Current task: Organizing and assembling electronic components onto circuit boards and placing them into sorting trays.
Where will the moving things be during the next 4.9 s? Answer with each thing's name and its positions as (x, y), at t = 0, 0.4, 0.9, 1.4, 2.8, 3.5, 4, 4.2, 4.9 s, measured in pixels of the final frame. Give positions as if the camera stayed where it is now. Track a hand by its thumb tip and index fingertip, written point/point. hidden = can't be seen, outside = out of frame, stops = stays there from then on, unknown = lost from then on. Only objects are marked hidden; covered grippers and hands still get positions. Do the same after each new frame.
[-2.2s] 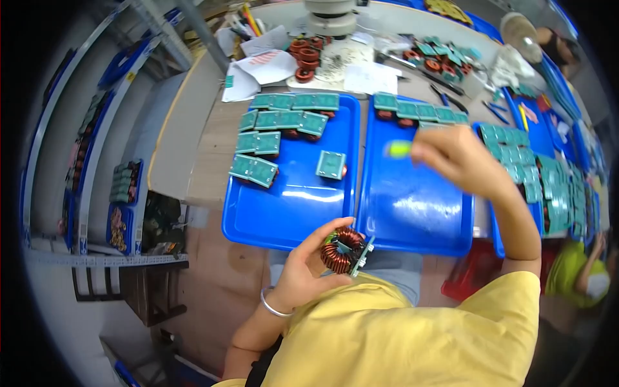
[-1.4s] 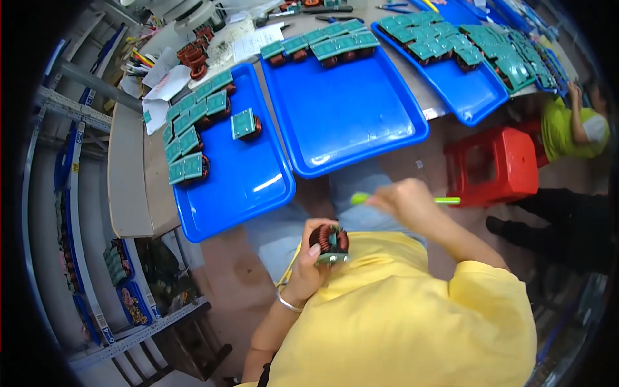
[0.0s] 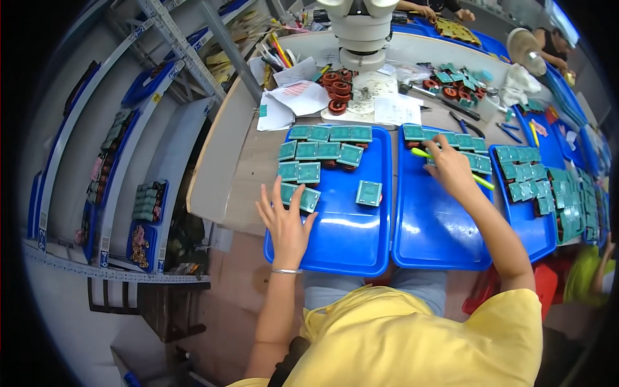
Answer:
lime green brush: (453, 168) (401, 102) (413, 107) stops
green circuit board with copper coil: (308, 199) (308, 209) (315, 204) (360, 215) (371, 213) stops
green circuit board with copper coil: (287, 193) (287, 193) (287, 193) (287, 193) (282, 193) (328, 228) (377, 249) (409, 194) (415, 153)
left hand: (312, 214)/(298, 189) (311, 221)/(315, 202) (316, 209)/(304, 190) (337, 198)/(358, 188) (290, 203)/(264, 193) (293, 201)/(347, 201) (339, 208)/(395, 233) (327, 196)/(327, 184) (347, 176)/(346, 150)
right hand: (428, 164)/(429, 148) (391, 105)/(388, 98) (366, 161)/(351, 136) (369, 232)/(352, 195) (381, 226)/(360, 218) (376, 228)/(343, 205) (399, 256)/(369, 231) (418, 210)/(406, 178) (413, 167)/(410, 138)

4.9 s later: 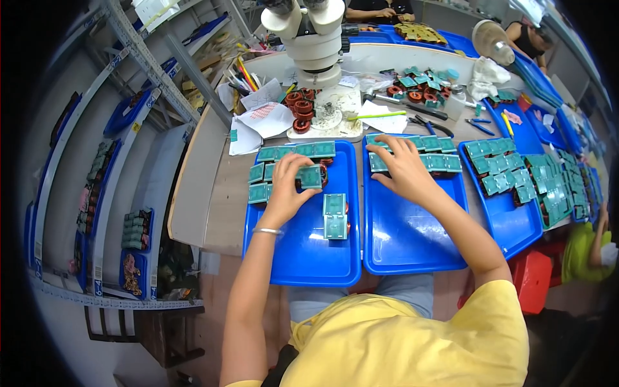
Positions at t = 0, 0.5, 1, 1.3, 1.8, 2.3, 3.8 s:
green circuit board with copper coil: (311, 177) (326, 190) (376, 204) (400, 217) (458, 185) stops
green circuit board with copper coil: (276, 193) (276, 193) (278, 197) (279, 200) (281, 204) (329, 232) (440, 186)
left hand: (315, 191)/(311, 166) (335, 210)/(309, 161) (327, 206)/(294, 162) (289, 204)/(286, 176) (288, 217)/(280, 190) (335, 254)/(320, 234) (272, 202)/(247, 193)
right hand: (379, 175)/(372, 147) (346, 212)/(335, 167) (387, 222)/(375, 183) (413, 231)/(399, 193) (460, 199)/(459, 176) (396, 215)/(376, 200) (442, 202)/(435, 177)

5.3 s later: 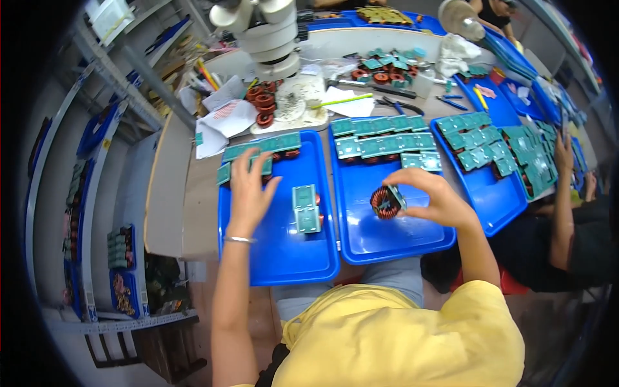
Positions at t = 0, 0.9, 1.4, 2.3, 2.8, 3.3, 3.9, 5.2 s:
green circuit board with copper coil: (388, 201) (393, 164) stops
green circuit board with copper coil: (264, 166) (262, 178) (324, 197) (384, 171) (371, 171) (372, 167) stops
green circuit board with copper coil: (290, 141) (290, 141) (290, 141) (292, 144) (292, 157) (326, 172) (337, 173) (305, 169)
green circuit board with copper coil: (271, 145) (271, 145) (271, 145) (271, 145) (271, 145) (271, 145) (271, 145) (326, 173)
left hand: (279, 181)/(270, 159) (269, 196)/(254, 167) (327, 212)/(320, 159) (296, 160)/(286, 136) (273, 159)/(285, 133) (330, 193)/(321, 154) (270, 166)/(274, 141) (322, 201)/(306, 146)
right hand: (401, 219)/(389, 185) (397, 178)/(393, 160) (326, 212)/(313, 169) (390, 188)/(378, 162) (377, 185)/(367, 163) (347, 193)/(335, 142) (351, 188)/(330, 156) (341, 188)/(321, 150)

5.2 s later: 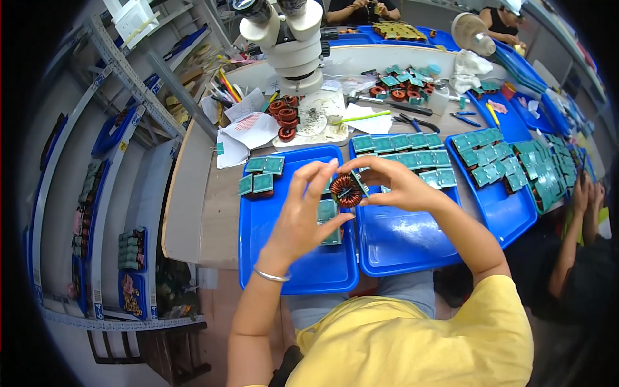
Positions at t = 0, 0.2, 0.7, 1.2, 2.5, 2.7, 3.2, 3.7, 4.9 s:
green circuit board with copper coil: (349, 189) (370, 186) (369, 191) hidden (372, 183) stops
green circuit board with copper coil: (262, 183) (263, 185) (264, 188) (292, 203) (456, 200) stops
green circuit board with copper coil: (246, 185) (246, 185) (246, 185) (246, 185) (256, 194) (260, 209) (342, 215) (391, 223) (438, 202)
green circuit board with copper coil: (274, 164) (274, 164) (274, 164) (274, 164) (274, 164) (274, 164) (274, 164) (274, 164) (334, 197)
left hand: (344, 216)/(333, 163) (291, 193)/(282, 158) (271, 201)/(271, 175) (297, 201)/(277, 169) (262, 208)/(249, 181) (270, 225)/(255, 193) (339, 233)/(337, 183) (300, 177)/(288, 143) (326, 169)/(335, 183)
right hand: (363, 204)/(345, 167) (376, 202)/(363, 172) (375, 202)/(364, 179) (341, 211)/(327, 172) (447, 208)/(462, 204) (447, 212)/(458, 202) (377, 234)/(375, 191) (395, 241)/(388, 209) (346, 215)/(339, 168)

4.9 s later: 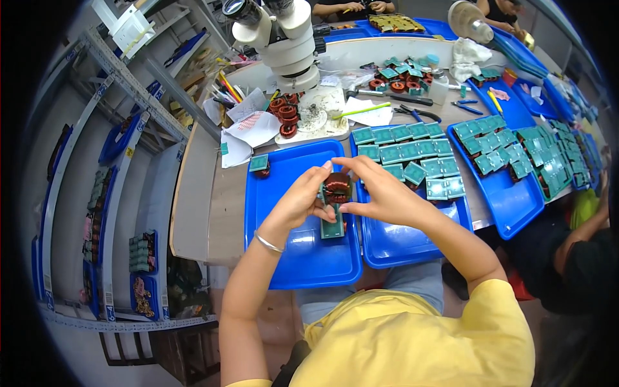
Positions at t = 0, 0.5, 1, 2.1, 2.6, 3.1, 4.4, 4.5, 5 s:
green circuit board with copper coil: (332, 227) (332, 227) (332, 227) (332, 227) (332, 227) (332, 227) (312, 334) (290, 360) outside
green circuit board with copper coil: (325, 176) (325, 176) (325, 176) (325, 176) (325, 176) (325, 176) (271, 304) (250, 338) outside
green circuit board with copper coil: (336, 189) (407, 198) (404, 201) hidden hidden hidden hidden hidden hidden
green circuit board with copper coil: (259, 164) (259, 164) (283, 184) (361, 208) (392, 201) hidden hidden hidden hidden
green circuit board with copper coil: (329, 203) (329, 203) (329, 203) (329, 203) (329, 203) (329, 203) (292, 316) (271, 346) outside
blue plastic tray: (301, 213) (301, 213) (301, 213) (301, 213) (301, 213) (301, 213) (272, 323) (262, 351) outside
left hand: (326, 161)/(337, 176) (268, 173)/(261, 150) (295, 201)/(285, 167) (362, 224)/(355, 192) (344, 221)/(326, 190) (270, 267)/(246, 261) (319, 360)/(310, 353) (315, 376)/(304, 371) outside
right hand: (347, 206)/(338, 160) (411, 214)/(409, 193) (404, 219)/(398, 194) (381, 231)/(374, 184) (394, 215)/(389, 189) (366, 209)/(348, 180) (321, 326)/(281, 310) (301, 348)/(263, 338) outside

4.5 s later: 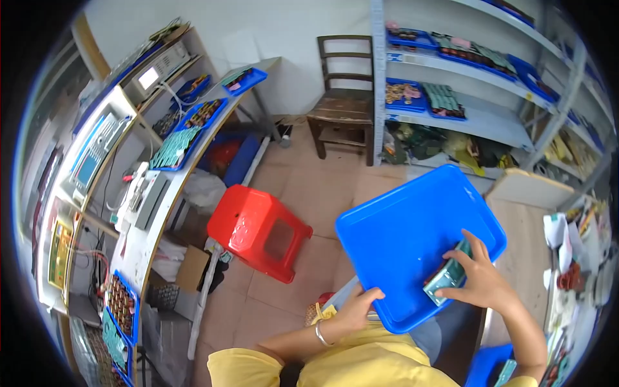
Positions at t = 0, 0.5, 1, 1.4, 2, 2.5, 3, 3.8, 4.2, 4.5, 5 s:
green circuit board with copper coil: (438, 289) (329, 156) (243, 95) (236, 67) (236, 57) hidden hidden hidden hidden hidden hidden
green circuit board with copper coil: (463, 251) (337, 130) (249, 83) (240, 61) hidden hidden hidden hidden hidden hidden hidden
green circuit board with copper coil: (452, 271) (334, 143) (247, 88) (239, 63) hidden hidden hidden hidden hidden hidden hidden
blue plastic tray: (421, 246) (308, 153) (232, 109) (233, 85) (229, 71) (207, 99) (196, 111) (202, 127) (198, 128) (192, 133) (220, 133)
blue tray with circuit boards and pink note: (244, 80) (244, 80) (244, 80) (244, 80) (244, 80) (244, 80) (244, 80) (246, 92) (249, 90) (253, 83) (247, 73)
left hand: (385, 296)/(387, 284) (302, 209)/(299, 197) (227, 148)/(225, 148) (223, 111)/(223, 112) (221, 82)/(220, 85) (201, 101)/(200, 103) (194, 99)/(192, 104) (218, 94)/(214, 108) (213, 95)/(209, 109) (214, 95)/(209, 111) (240, 96)/(238, 111)
right hand: (440, 298)/(451, 260) (342, 180)/(328, 156) (263, 102)/(245, 99) (257, 74)/(230, 74) (248, 64)/(233, 65) (241, 68)/(240, 63) (246, 79)/(247, 73) (266, 83)/(271, 83) (269, 80)/(273, 81) (271, 74)/(275, 74) (241, 101)/(240, 103)

